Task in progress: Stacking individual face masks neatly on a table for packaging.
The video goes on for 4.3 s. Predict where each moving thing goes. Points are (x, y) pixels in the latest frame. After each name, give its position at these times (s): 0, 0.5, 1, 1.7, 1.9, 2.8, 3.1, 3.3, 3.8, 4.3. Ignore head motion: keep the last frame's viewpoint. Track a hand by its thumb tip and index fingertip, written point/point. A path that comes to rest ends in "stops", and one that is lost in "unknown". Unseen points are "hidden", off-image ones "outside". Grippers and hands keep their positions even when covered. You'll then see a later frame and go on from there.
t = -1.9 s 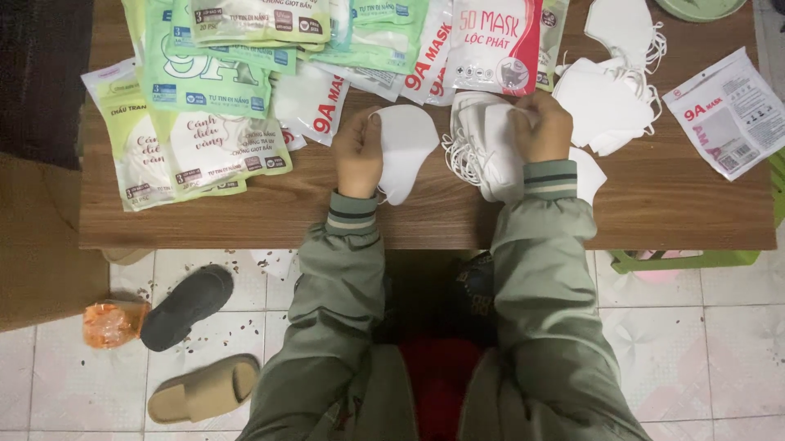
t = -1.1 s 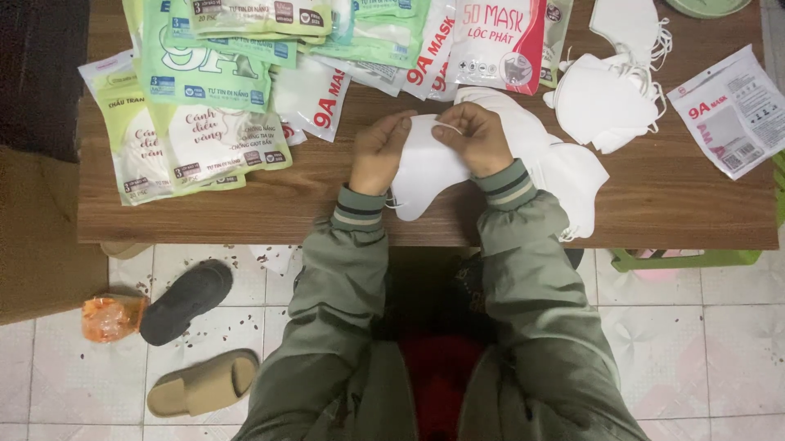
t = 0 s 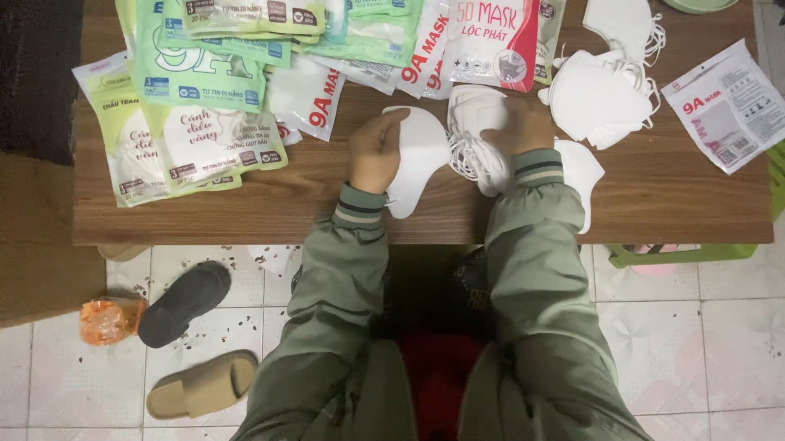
stack of white face masks: (417, 156) (412, 150) (411, 141) (417, 154) (417, 154) (415, 152) (411, 149) (404, 139) (415, 161) (420, 164)
white face mask: (488, 137) (497, 146) (436, 167) hidden hidden hidden hidden hidden hidden hidden
white face mask: hidden hidden hidden hidden hidden (482, 132) (487, 143) (470, 139) (426, 167) (420, 164)
left hand: (393, 122)/(406, 109) (394, 121)/(404, 109) (415, 116)/(416, 115) (399, 117)/(403, 115) (398, 116)/(402, 114) (396, 117)/(399, 117) (390, 112)/(393, 112) (385, 110)/(385, 107) (405, 116)/(408, 117) (406, 122)/(407, 118)
right hand: (479, 130)/(501, 105) (500, 114)/(507, 103) (440, 138)/(443, 130) (471, 133)/(497, 100) (468, 132)/(497, 102) (476, 136)/(493, 115) (476, 130)/(490, 104) (466, 137)/(478, 119) (418, 153)/(428, 139) (419, 146)/(433, 133)

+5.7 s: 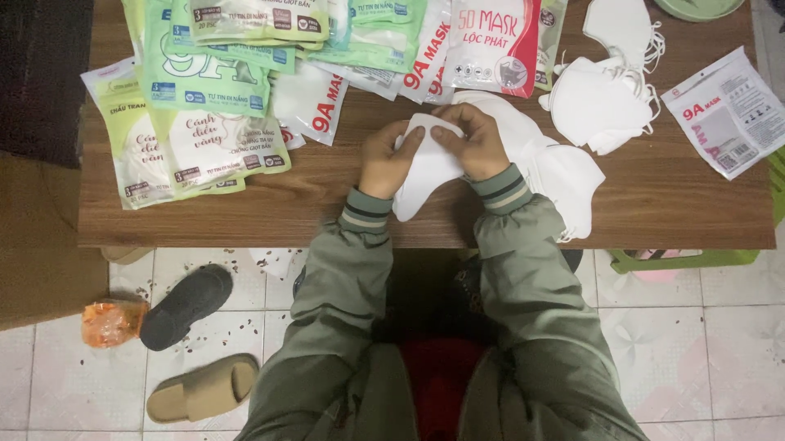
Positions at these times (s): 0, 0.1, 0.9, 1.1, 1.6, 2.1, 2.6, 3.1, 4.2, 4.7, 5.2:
stack of white face masks: (424, 168) (423, 170) (426, 163) (425, 161) (422, 158) (420, 183) (419, 177) (410, 150) (427, 157) (428, 158) (419, 151)
white face mask: hidden hidden (492, 140) (492, 140) (497, 131) (443, 140) (435, 150) (462, 128) hidden hidden hidden
white face mask: hidden hidden hidden hidden hidden hidden hidden hidden (493, 142) (493, 142) (492, 123)
left hand: (420, 127)/(420, 127) (420, 127)/(422, 129) (417, 125)/(417, 125) (413, 124)/(411, 122) (400, 125)/(388, 88) (403, 114)/(411, 111) (392, 111)/(413, 120) (374, 115)/(392, 124) (402, 121)/(410, 126) (403, 120)/(413, 126) (396, 115)/(402, 118)
right hand: (430, 129)/(436, 122) (428, 132)/(434, 127) (489, 136)/(523, 106) (510, 125)/(523, 101) (521, 94)/(528, 89) (472, 104)/(477, 99) (459, 111)/(464, 103) (492, 105)/(500, 94) (480, 139)/(510, 104) (485, 140)/(521, 104) (523, 93)/(531, 88)

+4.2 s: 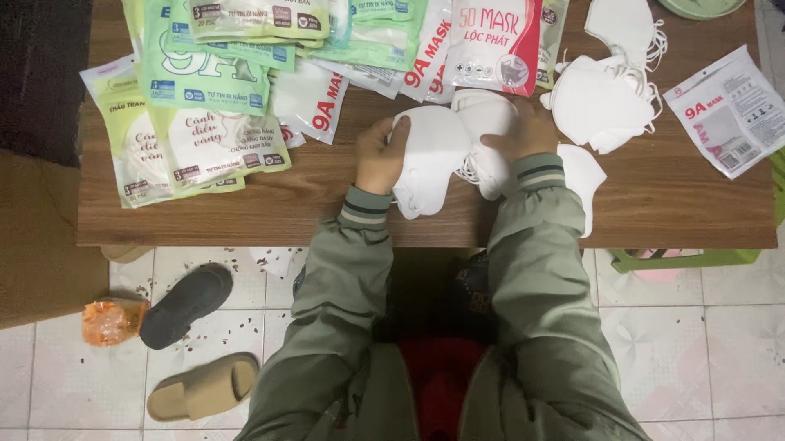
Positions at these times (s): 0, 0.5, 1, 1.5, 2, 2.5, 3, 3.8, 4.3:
stack of white face masks: (428, 157) (429, 157) (421, 151) (416, 173) (413, 177) (410, 136) (415, 171) (428, 165) (423, 154)
white face mask: (493, 141) (493, 141) (494, 122) (456, 146) (443, 153) (491, 143) (438, 161) hidden hidden
left hand: (403, 120)/(412, 126) (404, 119)/(414, 126) (397, 114)/(403, 117) (399, 113)/(409, 122) (396, 112)/(403, 114) (378, 106)/(385, 106) (403, 119)/(412, 127) (411, 125)/(413, 122) (400, 124)/(398, 110)
right hand: (482, 138)/(512, 103) (486, 139)/(522, 103) (525, 93)/(533, 87) (473, 109)/(480, 98) (464, 107)/(467, 106) (518, 90)/(521, 91) (457, 110)/(459, 111) (480, 136)/(512, 108) (488, 139)/(517, 97)

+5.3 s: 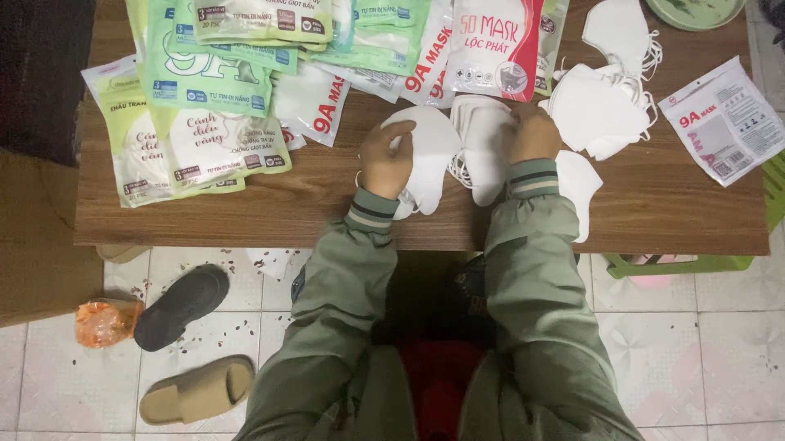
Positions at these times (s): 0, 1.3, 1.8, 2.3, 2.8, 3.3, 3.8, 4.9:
stack of white face masks: (426, 157) (423, 166) (423, 165) (424, 167) (409, 149) (386, 133) (382, 138) (416, 173)
white face mask: (489, 149) (437, 150) (434, 149) (431, 159) hidden hidden hidden hidden
left hand: (408, 134)/(413, 123) (403, 122)/(409, 124) (399, 119)/(404, 123) (408, 123)/(412, 130) (383, 118)/(387, 121) (359, 107)/(363, 109) (354, 111)/(356, 111) (402, 136)/(405, 147)
right hand: (509, 125)/(514, 114) (481, 117)/(468, 94) (480, 120)/(466, 106) (450, 134)/(448, 110) (448, 131)/(452, 119) (381, 204)/(399, 148) (424, 169)/(412, 134) (477, 161)/(503, 109)

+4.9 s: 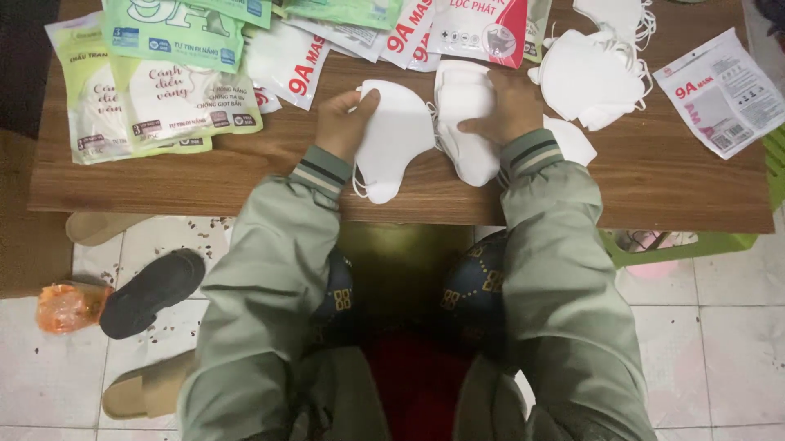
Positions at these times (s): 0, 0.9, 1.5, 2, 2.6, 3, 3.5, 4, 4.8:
white face mask: (469, 126) (469, 126) (469, 126) (469, 126) (469, 126) (469, 126) (468, 118) (417, 129) hidden
left hand: (377, 92)/(381, 105) (393, 96)/(395, 109) (388, 94)/(389, 105) (387, 93)/(386, 109) (388, 93)/(389, 107) (386, 92)/(383, 112) (380, 86)/(376, 109) (397, 87)/(398, 106) (367, 78)/(374, 88)
right hand: (460, 129)/(487, 74) (460, 126)/(489, 85) (461, 124)/(491, 87) (459, 127)/(492, 92) (461, 127)/(488, 84) (463, 125)/(487, 89) (484, 76)/(488, 71) (429, 93)/(431, 91) (471, 120)/(490, 90)

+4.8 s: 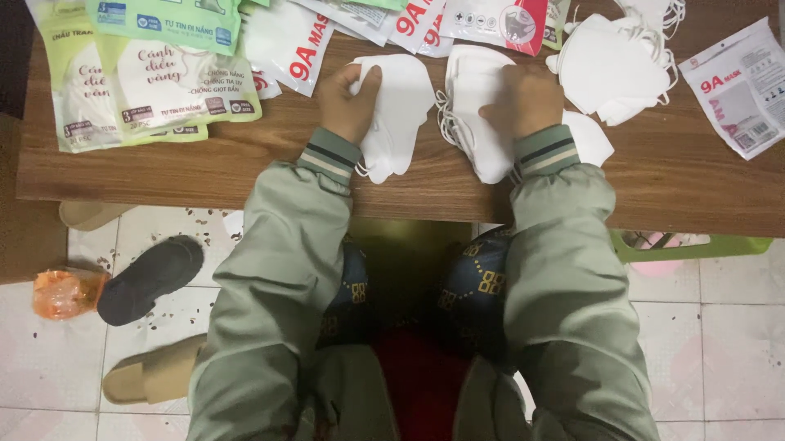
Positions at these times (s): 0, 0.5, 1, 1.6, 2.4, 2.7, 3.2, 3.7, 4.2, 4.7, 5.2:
stack of white face masks: (395, 113) (398, 114) (397, 115) (388, 133) (403, 121) (406, 127) (400, 138) (398, 150) (400, 118) (400, 123) (391, 147)
white face mask: (481, 113) (481, 113) (481, 113) (431, 121) hidden hidden hidden hidden hidden hidden hidden
white face mask: hidden hidden hidden hidden (484, 117) (481, 120) (451, 111) (428, 120) hidden hidden hidden
white face mask: hidden hidden hidden hidden hidden hidden hidden hidden (482, 110) (485, 113) (427, 121)
left hand: (375, 66)/(382, 77) (378, 67)/(385, 81) (379, 68)/(374, 94) (388, 68)/(391, 92) (389, 82)/(389, 80) (386, 90)/(389, 50) (402, 84)/(404, 92) (404, 88)/(393, 102) (383, 66)/(378, 52) (380, 70)/(389, 77) (392, 69)/(408, 81)
right hand: (483, 112)/(505, 80) (487, 110)/(500, 71) (486, 110)/(504, 66) (455, 72)/(458, 75) (485, 109)/(497, 73) (488, 108)/(501, 75) (458, 89)/(461, 88) (451, 74)/(451, 78) (480, 110)/(498, 71) (495, 77)/(506, 69) (443, 83)/(450, 78)

